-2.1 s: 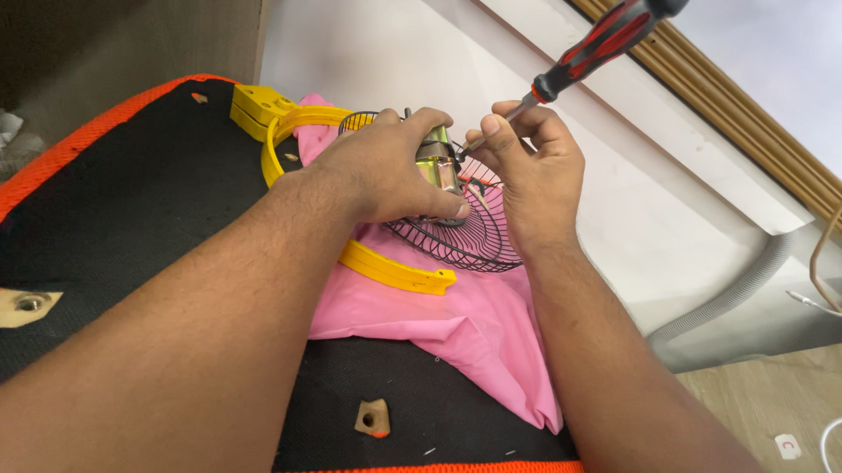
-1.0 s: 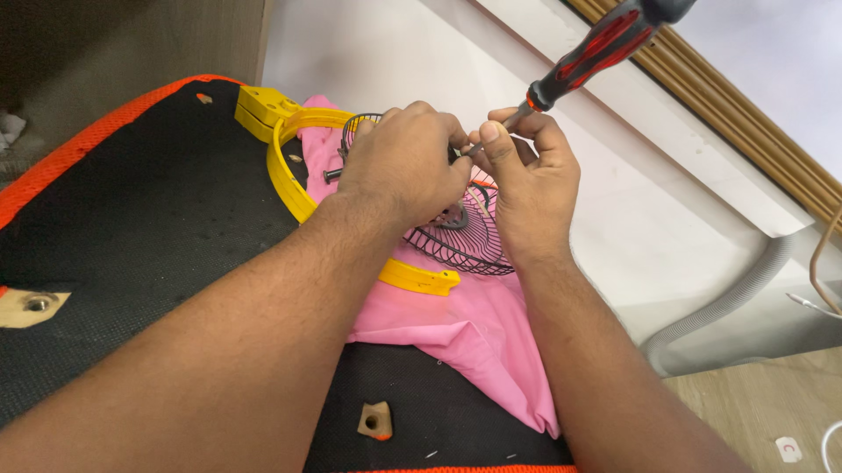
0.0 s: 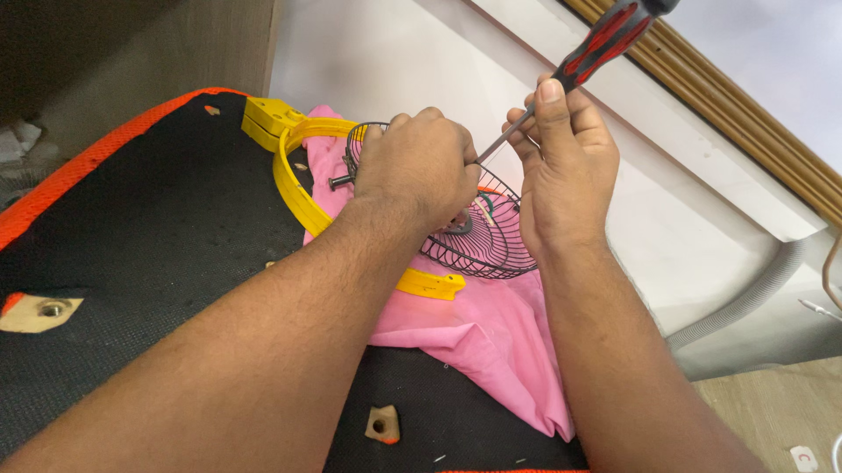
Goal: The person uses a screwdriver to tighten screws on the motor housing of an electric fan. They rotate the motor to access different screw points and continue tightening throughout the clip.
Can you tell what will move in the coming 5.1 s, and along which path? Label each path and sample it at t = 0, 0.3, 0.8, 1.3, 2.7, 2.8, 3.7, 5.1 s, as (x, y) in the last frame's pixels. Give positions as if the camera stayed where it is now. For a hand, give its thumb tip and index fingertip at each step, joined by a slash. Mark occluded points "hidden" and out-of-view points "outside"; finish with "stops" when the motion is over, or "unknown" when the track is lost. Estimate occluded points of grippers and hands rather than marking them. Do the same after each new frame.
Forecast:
red and black screwdriver: (574, 71) (564, 75) (574, 78) (620, 120) (497, 167) (494, 167) (498, 170) (491, 180)
left hand: (464, 169)/(462, 174) (461, 178)/(464, 168) (459, 180)/(454, 167) (461, 172)/(463, 165) (475, 185)/(474, 177) (472, 181)/(470, 180) (486, 179)/(471, 164) (476, 199)/(476, 171)
right hand: (557, 87)/(539, 92) (561, 96)/(532, 81) (566, 96)/(551, 89) (639, 115)/(605, 121) (508, 153)/(472, 161) (504, 148)/(467, 157) (504, 152)/(475, 159) (496, 165)/(472, 171)

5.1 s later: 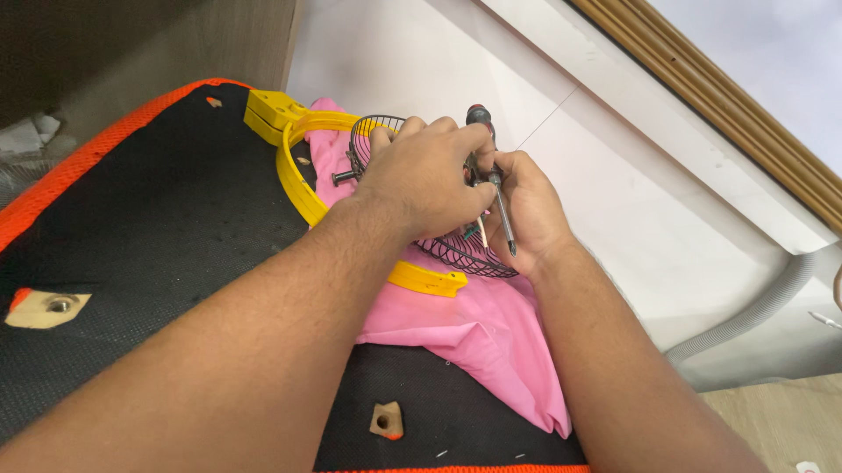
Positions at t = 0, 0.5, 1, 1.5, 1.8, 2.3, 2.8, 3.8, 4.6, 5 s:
left hand: (480, 197)/(480, 169) (480, 199)/(477, 176) (475, 195)/(476, 188) (474, 202)/(481, 187) (476, 202)/(482, 179) (472, 199)/(483, 190) (475, 201)/(484, 190) (481, 198)/(489, 191) (473, 200)/(478, 183) (473, 195)/(477, 186)

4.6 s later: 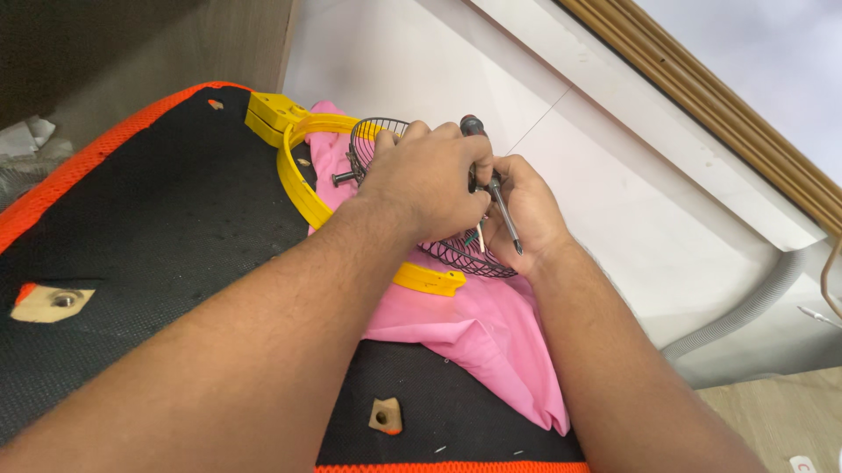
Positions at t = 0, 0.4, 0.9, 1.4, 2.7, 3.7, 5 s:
left hand: (472, 201)/(477, 184) (472, 196)/(476, 186) (475, 194)/(481, 187) (468, 209)/(478, 191) (479, 223)/(482, 166) (458, 222)/(453, 138) (473, 222)/(470, 142)
right hand: (496, 167)/(478, 179) (492, 158)/(473, 172) (493, 161)/(482, 178) (492, 166)/(476, 179) (489, 174)/(469, 183) (455, 230)/(461, 221) (492, 181)/(475, 200)

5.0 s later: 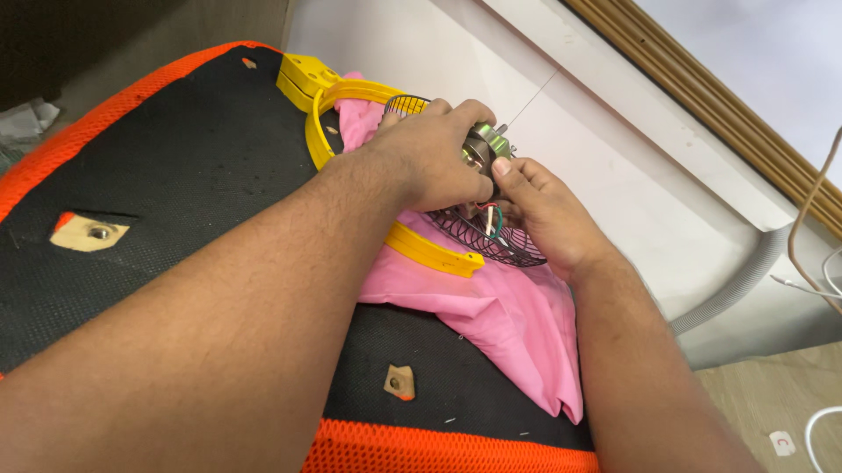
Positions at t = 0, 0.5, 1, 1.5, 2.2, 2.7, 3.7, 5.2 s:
left hand: (483, 197)/(481, 120) (489, 197)/(492, 122) (491, 197)/(491, 123) (499, 189)/(491, 120) (497, 201)/(488, 121) (497, 195)/(481, 122) (484, 201)/(482, 116) (482, 197)/(478, 116)
right hand: (502, 157)/(484, 178) (502, 167)/(491, 176) (508, 167)/(500, 177) (504, 174)/(510, 185) (504, 190)/(516, 155) (498, 186)/(512, 153) (499, 176)/(502, 168) (493, 179)/(500, 165)

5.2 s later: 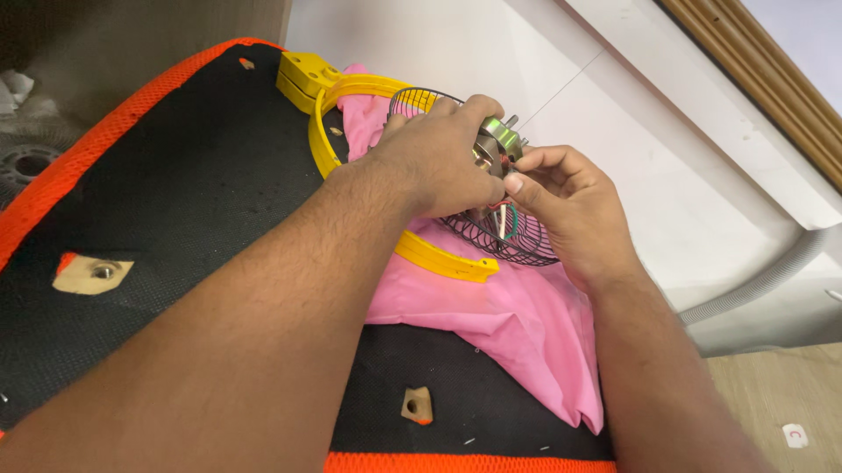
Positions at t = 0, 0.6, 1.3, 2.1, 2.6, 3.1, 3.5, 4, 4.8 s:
metal fan motor with black wire guard: (492, 154) (490, 154) (489, 160) (490, 168) (499, 172) stops
left hand: (498, 199)/(494, 109) (499, 194)/(479, 121) (508, 190)/(488, 133) (504, 208)/(511, 183) (518, 211)/(524, 192) (520, 220)/(519, 189) (519, 211)/(506, 189) (510, 215)/(516, 183) (508, 209)/(513, 188)
right hand: (510, 179)/(517, 164) (529, 170)/(524, 153) (525, 166)/(513, 137) (533, 161)/(511, 161) (541, 165)/(521, 161) stops

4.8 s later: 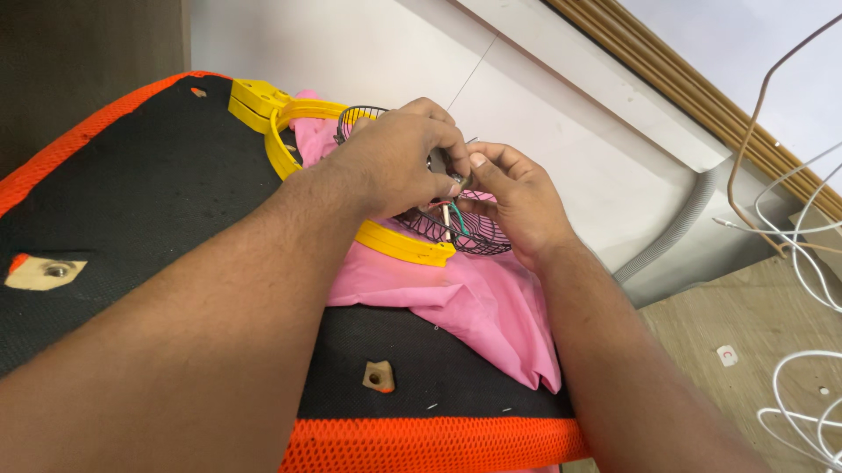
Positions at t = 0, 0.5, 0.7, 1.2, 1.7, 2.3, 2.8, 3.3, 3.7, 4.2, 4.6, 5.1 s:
left hand: (451, 195)/(454, 177) (456, 204)/(454, 168) (456, 197)/(461, 179) (458, 200)/(465, 174) (457, 195)/(454, 181) (454, 197)/(461, 180) (468, 138)/(446, 129) (456, 182)/(441, 165) (460, 182)/(443, 166) (459, 205)/(440, 182) (441, 218)/(441, 184) (443, 213)/(439, 186)
right hand: (478, 155)/(462, 155) (477, 155)/(462, 157) (479, 155)/(466, 157) (479, 156)/(465, 158) (480, 157)/(465, 159) (481, 157)/(465, 158) (481, 157)/(464, 161) (481, 158)/(467, 157) (479, 158)/(465, 161) (478, 158)/(462, 161) (466, 189)/(464, 181) (445, 210)/(444, 218)

